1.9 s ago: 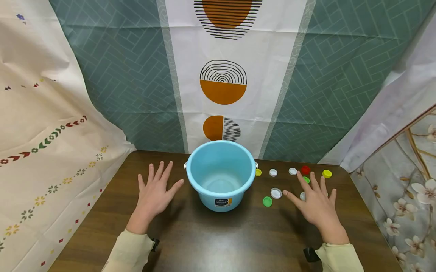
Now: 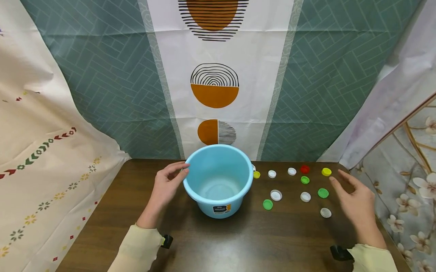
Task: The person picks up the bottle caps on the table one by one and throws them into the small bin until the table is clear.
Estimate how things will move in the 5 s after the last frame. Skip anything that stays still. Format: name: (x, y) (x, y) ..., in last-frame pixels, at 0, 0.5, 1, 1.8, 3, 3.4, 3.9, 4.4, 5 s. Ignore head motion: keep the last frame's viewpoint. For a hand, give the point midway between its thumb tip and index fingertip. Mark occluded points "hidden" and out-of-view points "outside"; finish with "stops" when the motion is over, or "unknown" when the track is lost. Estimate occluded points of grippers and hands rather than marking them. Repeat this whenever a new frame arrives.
white bottle cap: (326, 213) (326, 213) (325, 213) (324, 211) (301, 170) (280, 159) (246, 156) (230, 158) (218, 161)
right hand: (334, 174) (332, 204) (323, 218) (320, 213) (298, 172) (277, 161) (243, 157) (226, 159) (214, 164)

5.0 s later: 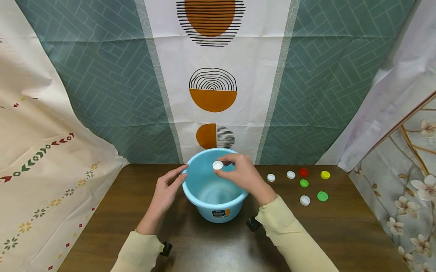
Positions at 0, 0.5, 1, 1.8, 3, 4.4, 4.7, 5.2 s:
white bottle cap: (217, 165) (211, 165) (210, 171) (213, 197) stops
right hand: (213, 168) (206, 168) (205, 169) (233, 158) (333, 186) (319, 199) stops

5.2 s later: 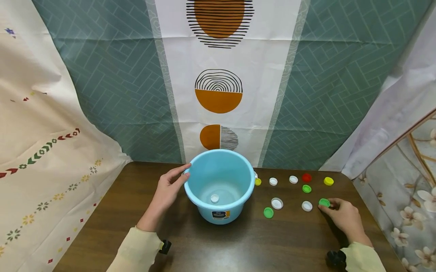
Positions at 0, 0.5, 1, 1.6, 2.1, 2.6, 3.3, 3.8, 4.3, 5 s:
green bottle cap: (324, 203) (327, 199) (323, 190) (309, 170) (290, 159) (269, 153) (236, 152) (221, 156) (215, 157) (225, 188)
right hand: (322, 204) (324, 201) (321, 190) (307, 170) (287, 160) (266, 154) (233, 153) (217, 156) (211, 158) (211, 160)

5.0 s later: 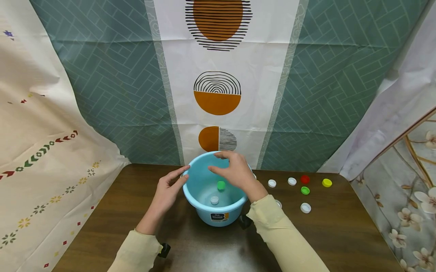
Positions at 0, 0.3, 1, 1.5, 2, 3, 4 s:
right hand: (210, 162) (211, 161) (245, 149) (297, 150) (331, 160) (328, 179) (321, 188)

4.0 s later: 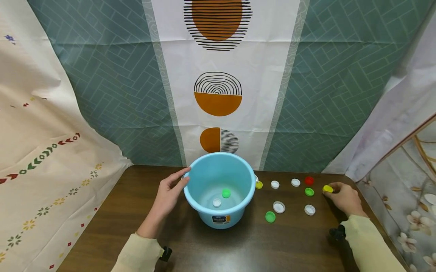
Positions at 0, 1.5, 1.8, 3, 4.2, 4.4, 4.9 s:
yellow bottle cap: (328, 189) (325, 177) (318, 171) (285, 155) (236, 158) (229, 160) (220, 163)
right hand: (326, 190) (323, 178) (316, 172) (281, 155) (232, 160) (225, 163) (216, 165)

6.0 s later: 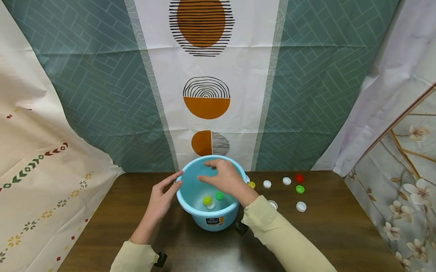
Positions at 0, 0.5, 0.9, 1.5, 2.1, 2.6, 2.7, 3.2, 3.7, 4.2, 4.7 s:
right hand: (198, 171) (202, 169) (216, 160) (267, 154) (296, 166) (302, 182) (301, 184) (300, 189) (298, 189) (298, 190) (301, 185)

